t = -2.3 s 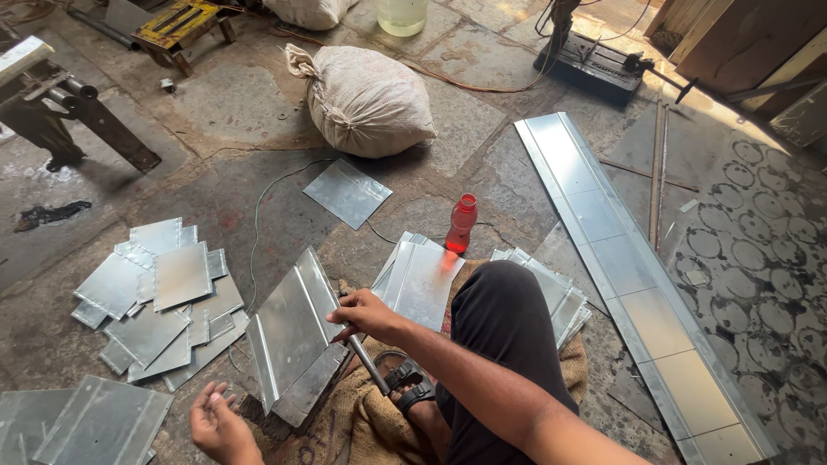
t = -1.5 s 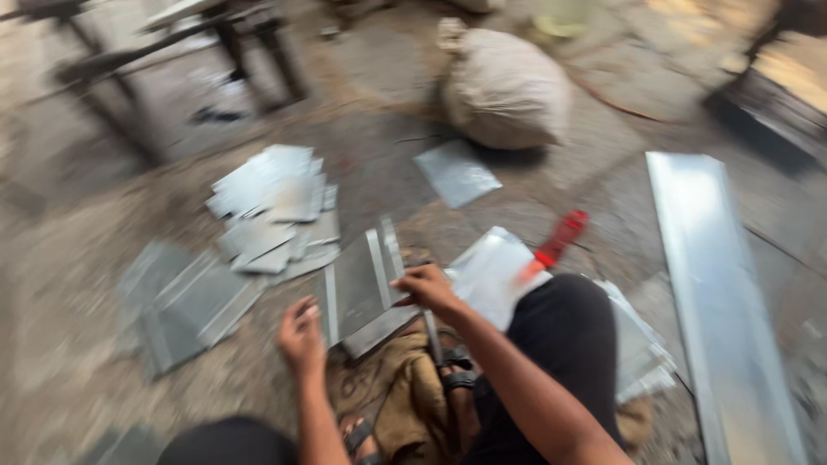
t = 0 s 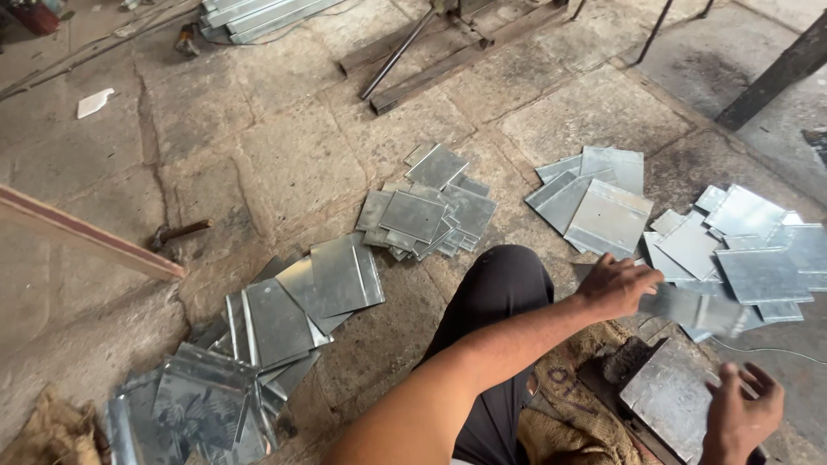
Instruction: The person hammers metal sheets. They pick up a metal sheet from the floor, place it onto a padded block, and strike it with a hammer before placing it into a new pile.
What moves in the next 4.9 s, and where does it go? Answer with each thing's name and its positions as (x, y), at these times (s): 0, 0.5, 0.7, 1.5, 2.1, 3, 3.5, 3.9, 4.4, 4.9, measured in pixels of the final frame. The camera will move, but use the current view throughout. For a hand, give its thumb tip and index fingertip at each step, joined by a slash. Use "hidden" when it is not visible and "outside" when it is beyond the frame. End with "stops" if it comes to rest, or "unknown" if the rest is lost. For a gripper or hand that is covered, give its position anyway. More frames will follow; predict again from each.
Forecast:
ribbed galvanized metal sheet: (669, 302) (663, 336) (660, 349) (692, 349) (671, 360) (650, 368) (651, 370) (658, 369) (658, 361) (646, 353)
left hand: (656, 290)/(674, 277) (663, 319)/(687, 306) (663, 327)/(682, 312) (669, 295)/(674, 243) (649, 317)/(628, 281) (640, 337)/(606, 282) (625, 346)/(593, 283) (644, 329)/(603, 282) (632, 305)/(614, 281) (633, 315)/(608, 299)
right hand: (734, 367)/(745, 366) (700, 364)/(730, 371) (720, 371)/(715, 383) (779, 397)/(745, 404) (738, 404)/(711, 401) (704, 383)/(686, 384) (689, 381)/(680, 388) (699, 381)/(691, 389) (692, 388)/(686, 384) outside

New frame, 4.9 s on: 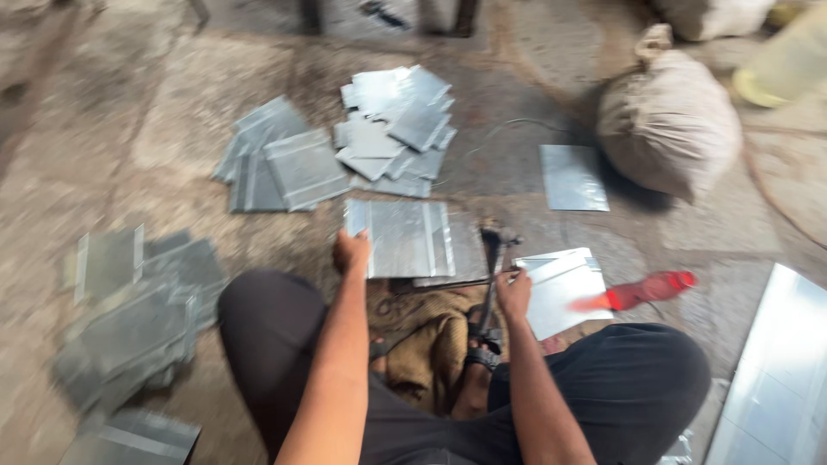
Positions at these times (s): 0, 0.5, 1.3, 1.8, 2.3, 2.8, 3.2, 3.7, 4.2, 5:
ribbed galvanized metal sheet: (399, 239) (414, 243) stops
steel hammer: (491, 271) (511, 270) (514, 272) (520, 274) (553, 262) (683, 355) (506, 271) (482, 278) (546, 268) (482, 259)
left hand: (368, 225)/(346, 229) (408, 249)/(356, 232) (450, 257)/(438, 224) (452, 267)/(443, 232) (448, 243)/(439, 219) (437, 244)/(441, 222) (439, 240)/(443, 220) stops
right hand: (493, 261)/(508, 259) (488, 271)/(480, 286) (490, 276)/(485, 285) (495, 277)/(491, 286) (526, 295)/(520, 297) (621, 367)/(615, 334) (509, 310)/(499, 325) (501, 302)/(496, 317) (531, 292)/(519, 292) (494, 284)/(501, 272)

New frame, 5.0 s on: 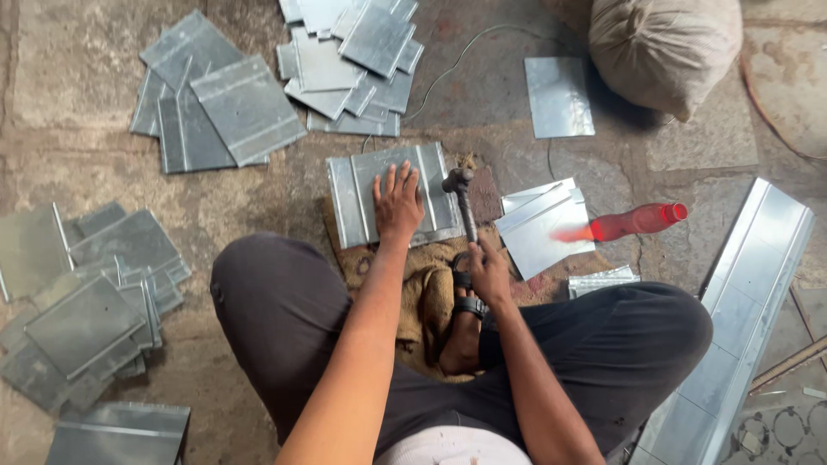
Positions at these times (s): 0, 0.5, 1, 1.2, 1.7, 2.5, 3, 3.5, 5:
steel hammer: (467, 217) (525, 218) (610, 186) (515, 191) (498, 158) (472, 233) (478, 225) (474, 237) (504, 234)
left hand: (418, 185)/(414, 166) (421, 200)/(420, 180) (420, 201)/(418, 181) (420, 203)/(419, 183) (419, 204)/(419, 182) (410, 202)/(404, 176) (412, 187)/(408, 160) stops
right hand: (478, 234)/(484, 220) (509, 245)/(514, 220) (571, 226)/(567, 197) (503, 218)/(502, 203) (495, 196)/(486, 199) (472, 251)/(465, 258) (475, 260)/(471, 265) (470, 257)/(473, 262) (501, 274)/(493, 286)

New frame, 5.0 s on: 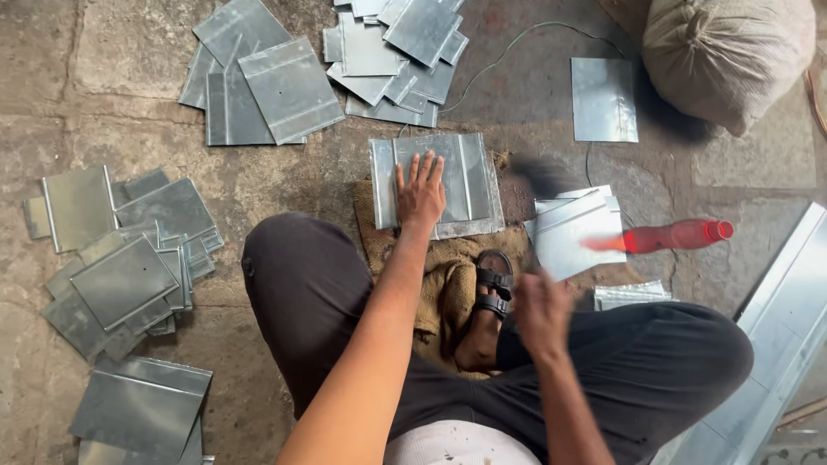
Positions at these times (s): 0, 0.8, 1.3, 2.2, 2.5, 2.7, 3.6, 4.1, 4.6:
steel hammer: (536, 235) (570, 231) (540, 221) (680, 288) (491, 257) (559, 224) (748, 272) (522, 207) (499, 224)
right hand: (529, 276)/(519, 287) (559, 281)/(544, 278) (539, 256)/(522, 277) (611, 315)/(583, 300) (504, 283)/(499, 292) (556, 269)/(536, 280) (663, 291)/(624, 264) (530, 250)/(518, 265) (510, 241)/(503, 261)

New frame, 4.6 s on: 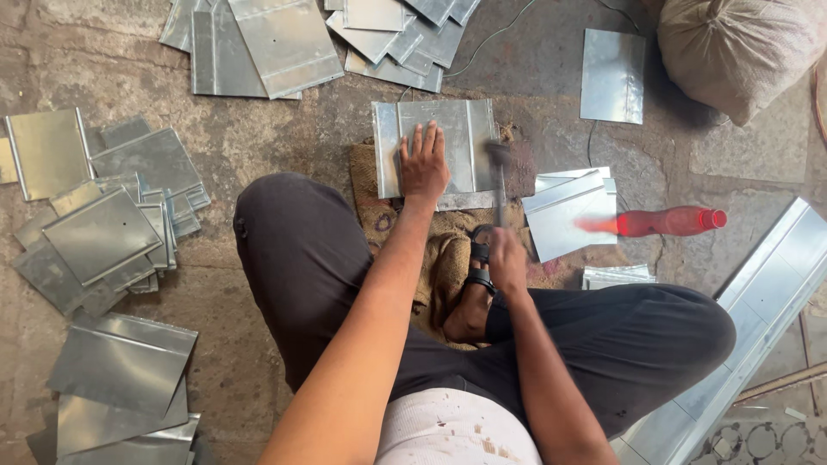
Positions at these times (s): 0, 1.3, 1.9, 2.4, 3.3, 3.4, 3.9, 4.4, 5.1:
ribbed galvanized metal sheet: (434, 149) (423, 143) (431, 145) (434, 156) (433, 157) (433, 155) (436, 160) (436, 166) (435, 172)
steel hammer: (500, 199) (480, 195) (482, 192) (732, 345) (511, 198) (485, 190) (594, 210) (711, 199) (729, 232)
left hand: (439, 152)/(439, 121) (427, 156)/(427, 133) (400, 156)/(362, 127) (410, 167)/(366, 141) (406, 168)/(365, 143) (408, 163)/(365, 136) (406, 170)/(368, 146) (404, 180)/(369, 155) (404, 183)/(372, 162)
right hand: (509, 216)/(500, 236) (481, 216)/(476, 233) (488, 214)/(476, 234) (639, 309)/(613, 261) (508, 217)/(503, 225) (494, 221)/(483, 238) (563, 228)/(533, 226) (634, 240)/(596, 218) (637, 242)/(602, 215)

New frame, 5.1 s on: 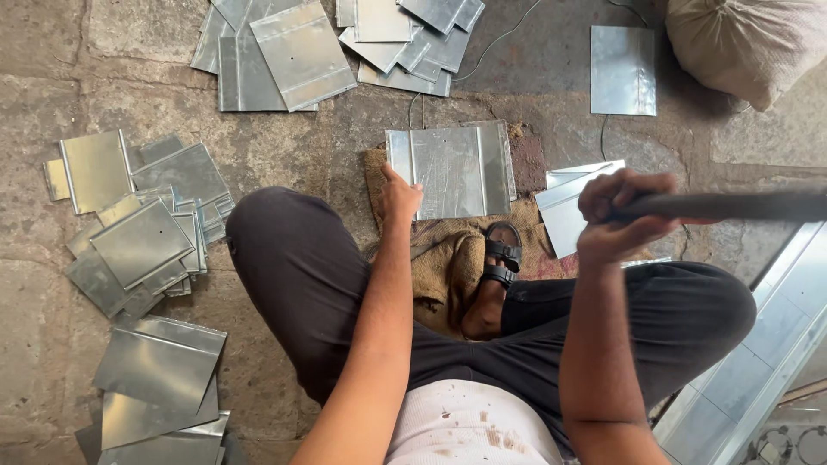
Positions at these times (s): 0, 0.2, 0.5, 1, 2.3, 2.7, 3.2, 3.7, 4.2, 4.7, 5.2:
ribbed galvanized metal sheet: (446, 173) (445, 172) (449, 171) (449, 171) (450, 175) (450, 173) (452, 174) (454, 169) (454, 158) (451, 154) (447, 149)
steel hammer: (737, 207) (525, 185) (568, 127) (492, 178) (563, 151) (616, 95) (526, 126) (523, 150) (510, 164) (528, 158) (520, 189)
left hand: (416, 185)/(385, 167) (419, 183)/(386, 166) (421, 186)/(389, 171) (423, 182)/(388, 165) (424, 190)/(381, 167) (424, 188)/(383, 168) (425, 186)/(382, 162) (424, 180)/(385, 162) (422, 171)/(395, 163) (422, 164)/(392, 153) (418, 160)/(393, 155)
right hand: (642, 223)/(608, 199) (524, 201)/(519, 204) (564, 193)/(537, 203) (505, 196)/(498, 219) (542, 185)/(527, 191) (587, 161)/(555, 175) (535, 170)/(518, 194) (531, 187)/(520, 206) (520, 199)/(509, 217) (534, 202)/(520, 221) (523, 226)/(513, 245)

